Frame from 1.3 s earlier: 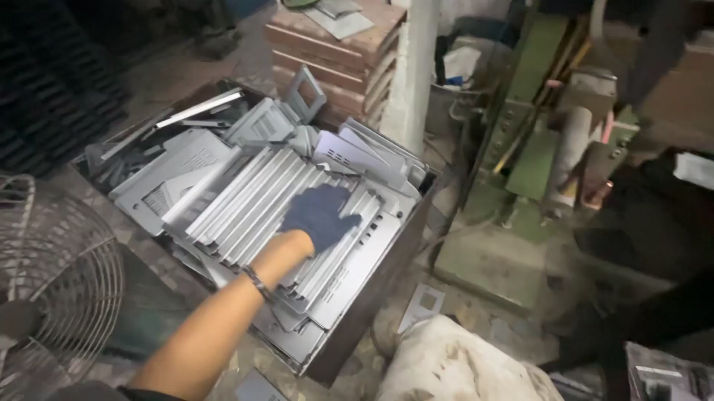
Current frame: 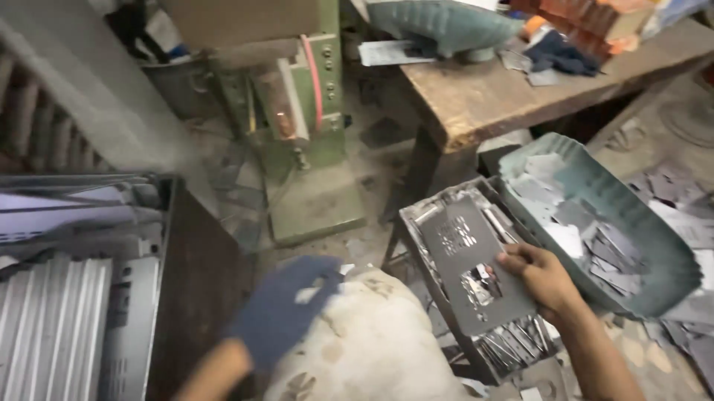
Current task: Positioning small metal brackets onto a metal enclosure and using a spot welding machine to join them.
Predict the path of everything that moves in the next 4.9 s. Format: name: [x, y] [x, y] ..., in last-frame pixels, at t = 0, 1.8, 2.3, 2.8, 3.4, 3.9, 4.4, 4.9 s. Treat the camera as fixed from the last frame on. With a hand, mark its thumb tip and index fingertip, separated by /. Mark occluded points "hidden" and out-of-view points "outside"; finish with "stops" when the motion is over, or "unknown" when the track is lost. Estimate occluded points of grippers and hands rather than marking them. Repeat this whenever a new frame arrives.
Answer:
vented metal panel with square cutout: [471, 265] hidden [410, 271] [417, 232] [407, 238] [397, 252] [389, 251] [387, 244]
small square metal plate: hidden hidden [569, 237] [521, 228] [401, 262] [390, 280] [380, 282] [376, 278]
right hand: [503, 262]/[501, 257] [521, 222]/[539, 217] [581, 235]/[589, 239] [515, 226]/[515, 217] [432, 240]/[434, 231] [407, 266]/[407, 244] [402, 266]/[399, 248] [404, 260]/[399, 249]

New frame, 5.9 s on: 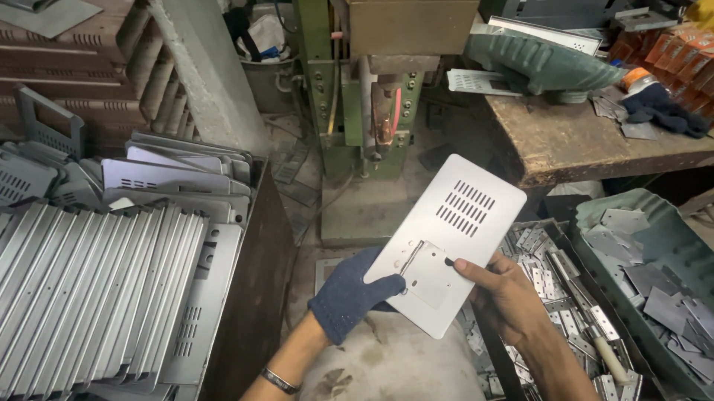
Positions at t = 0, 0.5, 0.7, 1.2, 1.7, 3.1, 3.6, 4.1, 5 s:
vented metal panel with square cutout: [446, 244] [451, 221] [454, 214] [454, 160] [399, 126] [403, 120] [403, 135] [397, 140] [403, 132]
small square metal plate: [430, 274] [438, 255] [440, 248] [450, 183] [405, 136] [403, 121] [405, 131] [403, 135] [408, 126]
left hand: [399, 279]/[400, 260] [409, 266]/[405, 253] [410, 259]/[410, 247] [420, 200]/[420, 186] [381, 151]/[382, 147] [364, 136]/[368, 132] [371, 139]/[374, 137] [365, 148]/[368, 143] [368, 132]/[371, 130]
right hand: [459, 264]/[454, 248] [468, 242]/[459, 231] [470, 237]/[463, 225] [476, 169]/[468, 159] [423, 115]/[408, 109] [433, 104]/[428, 99] [429, 110]/[419, 110] [431, 114]/[425, 113] [434, 97]/[430, 96]

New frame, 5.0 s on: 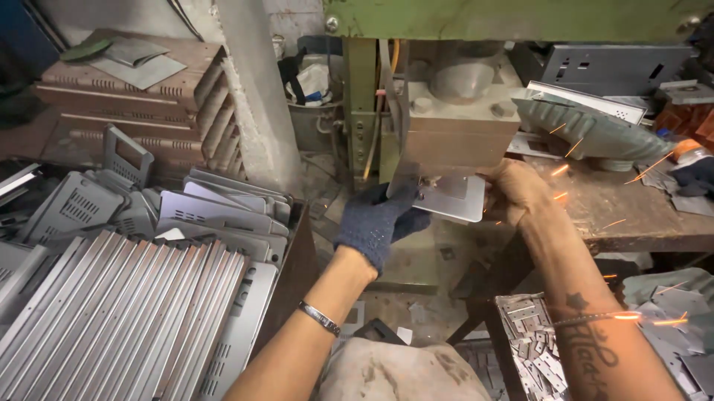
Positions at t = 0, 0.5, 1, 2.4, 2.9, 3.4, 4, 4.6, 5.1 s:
vented metal panel with square cutout: [441, 193] [439, 187] [436, 198] [216, 324] [215, 332] stops
vented metal panel with square cutout: hidden hidden hidden hidden [56, 316] [158, 262] [376, 304] [395, 284] [390, 291]
left hand: [409, 192]/[411, 189] [405, 207]/[410, 200] [406, 207]/[410, 202] [241, 261]/[234, 241] [52, 308]/[46, 307] [107, 277]/[122, 243] [335, 313]/[353, 293] [373, 300]/[383, 284] [389, 327]/[396, 302]
right hand: [473, 163]/[469, 161] [469, 170]/[468, 172] [470, 177]/[459, 174] unknown

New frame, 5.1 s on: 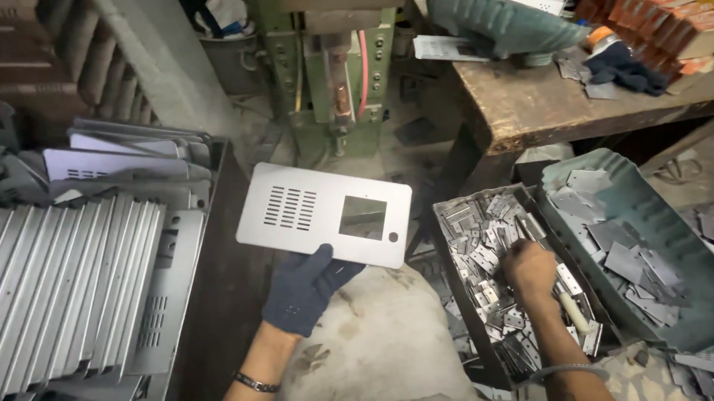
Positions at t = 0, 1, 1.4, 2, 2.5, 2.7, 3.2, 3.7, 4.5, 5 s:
vented metal panel with square cutout: [324, 215] [347, 235] [345, 233] [338, 232] [344, 229] [351, 229] [355, 233] [336, 215] [332, 203] [316, 169]
small metal hinge bracket: hidden [391, 254] [415, 225] hidden hidden hidden hidden hidden hidden hidden
small metal hinge bracket: hidden hidden hidden hidden [462, 215] [413, 238] [386, 256] [367, 235] [367, 222] [360, 184]
left hand: [325, 250]/[332, 226] [346, 271]/[353, 246] [341, 269]/[350, 247] [333, 266]/[347, 246] [341, 264]/[349, 244] [350, 265]/[357, 244] [349, 264]/[358, 245] [325, 247]/[340, 228] [323, 240]/[333, 218] [313, 203]/[316, 184]
right hand: [508, 249]/[511, 250] [402, 259]/[398, 258] [426, 234]/[422, 232] [486, 266]/[487, 260] [470, 222]/[466, 224] [423, 234]/[418, 238] [393, 259]/[396, 255] [403, 262]/[395, 254] [406, 248]/[398, 238] [406, 206]/[398, 197]

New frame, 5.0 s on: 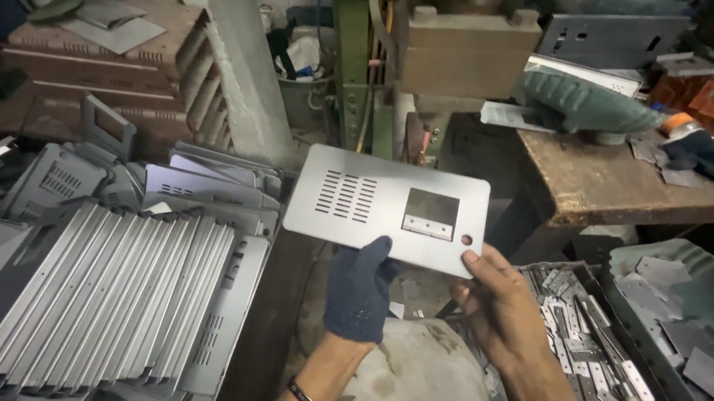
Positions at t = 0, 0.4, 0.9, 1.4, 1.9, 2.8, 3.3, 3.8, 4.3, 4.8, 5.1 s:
vented metal panel with square cutout: [387, 209] [385, 134] [383, 135] [384, 138] [398, 135] [392, 138] [385, 136] [380, 136] [383, 136] [364, 135] [363, 134]
small metal hinge bracket: [427, 228] [425, 143] [422, 143] [429, 142] [436, 141] [429, 145] [424, 145] [418, 145] [419, 145] [401, 143] [403, 149]
left hand: [382, 241]/[385, 223] [388, 155]/[381, 150] [387, 150]/[379, 146] [365, 150]/[358, 144] [363, 149]/[354, 137] [355, 152]/[347, 143] [351, 148]/[341, 138] [345, 150]/[336, 140] [341, 151]/[344, 142] [328, 148]/[321, 139] [332, 147]/[324, 136]
right hand: [469, 255]/[461, 245] [469, 157]/[466, 157] [465, 149]/[462, 152] [470, 148]/[467, 155] [481, 150]/[480, 155] [478, 151]/[475, 153] [470, 152]/[466, 156] [463, 153]/[460, 156] [462, 154]/[459, 159] [445, 151]/[443, 154] [447, 150]/[443, 153]

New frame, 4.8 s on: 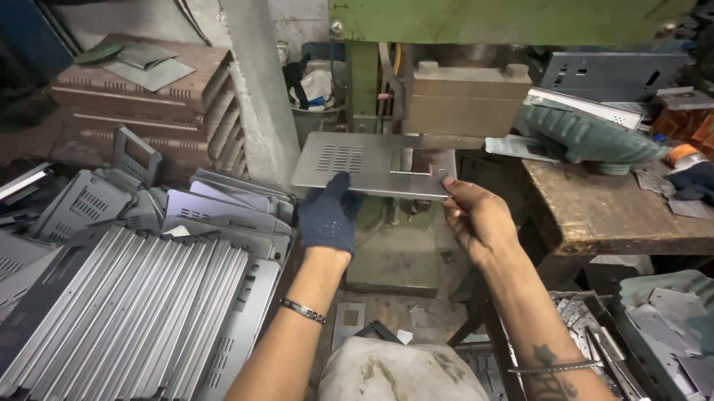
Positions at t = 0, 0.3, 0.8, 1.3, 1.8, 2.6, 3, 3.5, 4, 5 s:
vented metal panel with square cutout: [376, 165] [375, 164] [375, 168] [385, 181] [419, 296] [529, 317] [495, 334] [489, 335] stops
small metal hinge bracket: [411, 173] [413, 178] [417, 188] [421, 200] [415, 332] [505, 336] [478, 347] [471, 350] stops
small square metal plate: hidden hidden hidden hidden hidden hidden [662, 358] [668, 360] [679, 367] hidden
left hand: [342, 176]/[336, 168] [346, 175]/[338, 165] [357, 179]/[346, 166] [367, 206]/[352, 180] [389, 275]/[393, 254] [486, 355]/[493, 342] [462, 360]/[466, 344] [454, 360]/[457, 351] [456, 362]/[460, 355] [452, 365]/[456, 357]
right hand: [452, 181]/[450, 184] [454, 181]/[451, 183] [477, 188]/[462, 202] [510, 224]/[492, 230] [502, 257]/[467, 261] [580, 305]/[563, 298] [659, 360]/[680, 360] [642, 365]/[678, 371] [702, 385]/[713, 389] [645, 357]/[651, 344]

